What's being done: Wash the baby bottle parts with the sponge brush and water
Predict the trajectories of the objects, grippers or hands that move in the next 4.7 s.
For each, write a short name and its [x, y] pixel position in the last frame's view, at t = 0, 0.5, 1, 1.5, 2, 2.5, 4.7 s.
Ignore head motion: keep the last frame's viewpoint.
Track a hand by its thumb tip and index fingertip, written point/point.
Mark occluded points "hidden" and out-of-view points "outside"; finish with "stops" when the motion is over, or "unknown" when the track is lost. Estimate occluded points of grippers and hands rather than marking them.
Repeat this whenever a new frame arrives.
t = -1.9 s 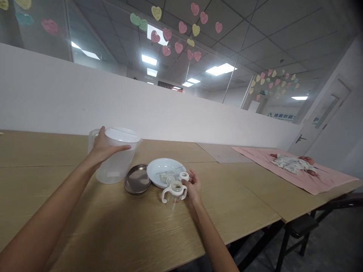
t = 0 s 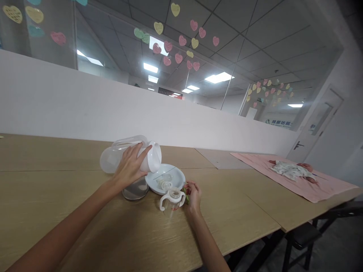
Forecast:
translucent plastic pitcher: [130, 157] [131, 157] [134, 155] [141, 162] [141, 167] [148, 166] [108, 165]
left hand: [149, 170]/[151, 147] [149, 170]/[151, 148] [145, 158]/[129, 128] [156, 178]/[152, 143] [155, 187]/[161, 152] [158, 185]/[163, 153] [115, 152]/[94, 142]

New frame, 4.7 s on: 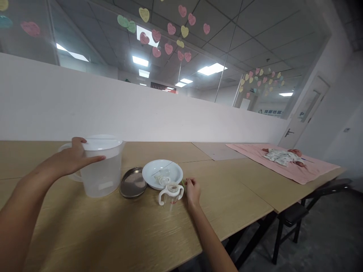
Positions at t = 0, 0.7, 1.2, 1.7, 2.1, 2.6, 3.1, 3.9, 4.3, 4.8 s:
yellow sponge brush with green handle: hidden hidden [184, 172] [178, 168] [173, 165] [170, 173] [164, 178] [170, 172] [175, 173] [175, 169]
clear nipple with weighted straw: hidden hidden [159, 179] [155, 165] [155, 157] [158, 157] [148, 152] [154, 160] [156, 167] [145, 166]

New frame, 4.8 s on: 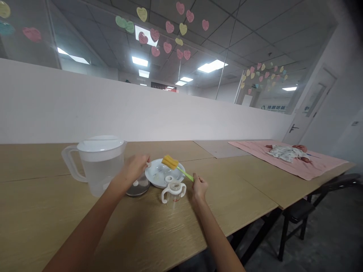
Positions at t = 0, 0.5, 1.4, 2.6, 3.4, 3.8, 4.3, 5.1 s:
yellow sponge brush with green handle: [177, 167] [184, 163] [180, 173] [177, 174] [181, 172] [185, 167] [185, 168] [182, 172]
clear nipple with weighted straw: [147, 165] [133, 188] [133, 176] stops
clear bottle cap: hidden hidden [163, 176] [166, 163] [165, 161] [165, 163] [168, 160] [170, 167]
left hand: [146, 164]/[148, 166] [137, 174]/[140, 172] [166, 178]/[167, 179] [167, 164]/[165, 157] [164, 163]/[163, 154] [167, 166]/[166, 156] [169, 164]/[165, 154] [173, 169]/[173, 162]
right hand: [194, 173]/[197, 182] [199, 172]/[198, 182] [193, 171]/[192, 175] [203, 170]/[197, 174] [206, 172]/[201, 175] [205, 173]/[201, 175] [203, 172]/[200, 175] [202, 171]/[199, 174]

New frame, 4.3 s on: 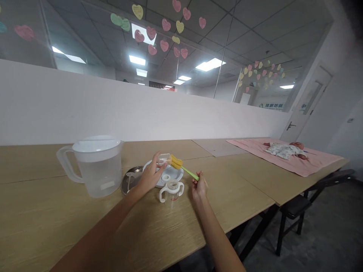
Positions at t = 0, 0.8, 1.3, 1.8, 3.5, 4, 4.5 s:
yellow sponge brush with green handle: [182, 167] [179, 171] [175, 170] [177, 169] stops
clear bottle cap: [164, 159] [167, 166] [163, 165] [135, 176] [138, 170] stops
small clear silicone nipple: hidden hidden hidden hidden hidden [160, 179] [160, 162]
left hand: [165, 163]/[162, 154] [170, 168]/[170, 162] [163, 172]/[167, 160] [130, 179]/[139, 167] [159, 176]/[158, 177] [161, 177]/[159, 180] [163, 166]/[157, 161]

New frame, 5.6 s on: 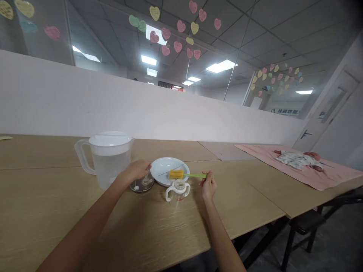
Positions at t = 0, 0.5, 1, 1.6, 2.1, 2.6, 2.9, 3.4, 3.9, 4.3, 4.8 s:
yellow sponge brush with green handle: [184, 175] [180, 175] [177, 173] [185, 166] [185, 167] [186, 167] [188, 164] [191, 166] [188, 173] [177, 170] [198, 164]
baby bottle with white handles: [178, 190] [178, 190] [178, 190] [178, 190] [178, 190] [178, 190] [178, 189] [170, 168] [162, 166] [159, 165] [152, 160]
white bottle collar ring: [171, 179] [171, 179] [162, 176] [166, 168] [146, 175] [145, 181] stops
left hand: [147, 171]/[151, 171] [157, 175]/[158, 172] [165, 177]/[166, 169] [164, 173]/[169, 154] [145, 174]/[141, 176] [150, 176]/[149, 174] [183, 193]/[181, 181] [177, 176]/[177, 161] [166, 173]/[174, 165] [164, 172]/[173, 166] [158, 166]/[166, 163]
right hand: [211, 171]/[203, 173] [202, 170]/[196, 174] [202, 170]/[196, 175] [206, 172]/[202, 177] [204, 172]/[202, 177] [204, 173]/[201, 178] [206, 172]/[203, 178] [207, 169]/[204, 176] [211, 170]/[204, 175] [194, 171]/[189, 174] [213, 176]/[211, 182]

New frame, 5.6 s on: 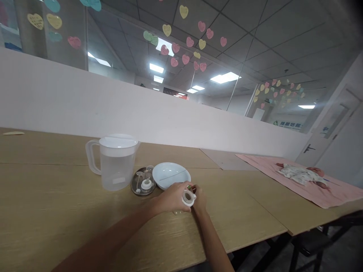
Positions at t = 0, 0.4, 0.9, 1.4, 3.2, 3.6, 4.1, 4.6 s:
clear nipple with weighted straw: [140, 176] [140, 176] [140, 176] [140, 176] [141, 182] [141, 181] [173, 164] [174, 175]
left hand: [190, 211]/[196, 188] [189, 191]/[186, 176] [174, 181]/[167, 184] [173, 181]/[166, 181] [148, 179]/[147, 181] [147, 174]/[146, 177] [169, 164]/[172, 163] [174, 173]/[178, 174]
right hand: [189, 191]/[190, 191] [191, 189]/[190, 192] [192, 187]/[189, 190] [192, 187]/[189, 190] [202, 178]/[201, 178] [201, 178]/[200, 178] [207, 177]/[205, 178] [202, 177]/[199, 178]

